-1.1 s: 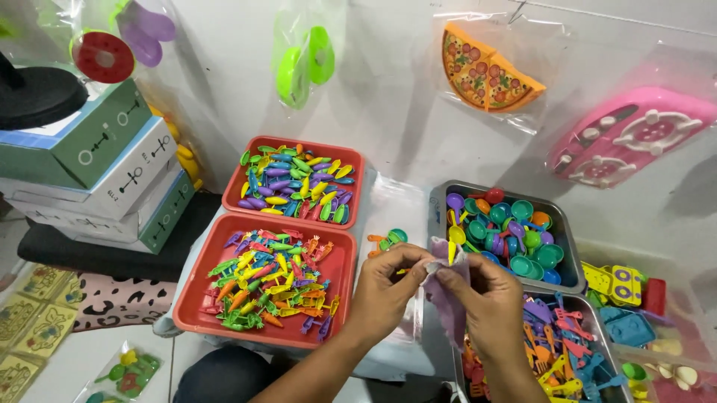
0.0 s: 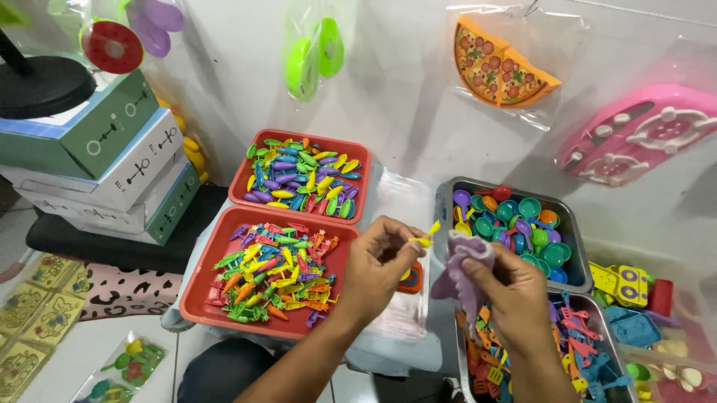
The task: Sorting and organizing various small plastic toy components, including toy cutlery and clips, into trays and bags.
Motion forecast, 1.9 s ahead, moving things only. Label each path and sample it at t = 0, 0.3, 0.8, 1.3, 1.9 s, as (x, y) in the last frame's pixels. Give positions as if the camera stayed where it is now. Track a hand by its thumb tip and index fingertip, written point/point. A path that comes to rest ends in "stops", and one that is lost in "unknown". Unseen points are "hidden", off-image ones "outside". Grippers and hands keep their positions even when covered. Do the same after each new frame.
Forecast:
purple cleaning cloth: (463, 272) (498, 261) (504, 276) (455, 295) (444, 190)
small yellow toy utensil: (427, 236) (405, 261) hidden hidden (406, 259)
left hand: (419, 250)/(413, 245) (399, 240)/(396, 234) (470, 287)/(467, 240) (425, 288)/(429, 268) (383, 284)/(401, 228)
right hand: (471, 265)/(469, 245) (579, 231)/(522, 218) (514, 243)/(511, 251) (471, 280)/(461, 267) (422, 249)/(434, 216)

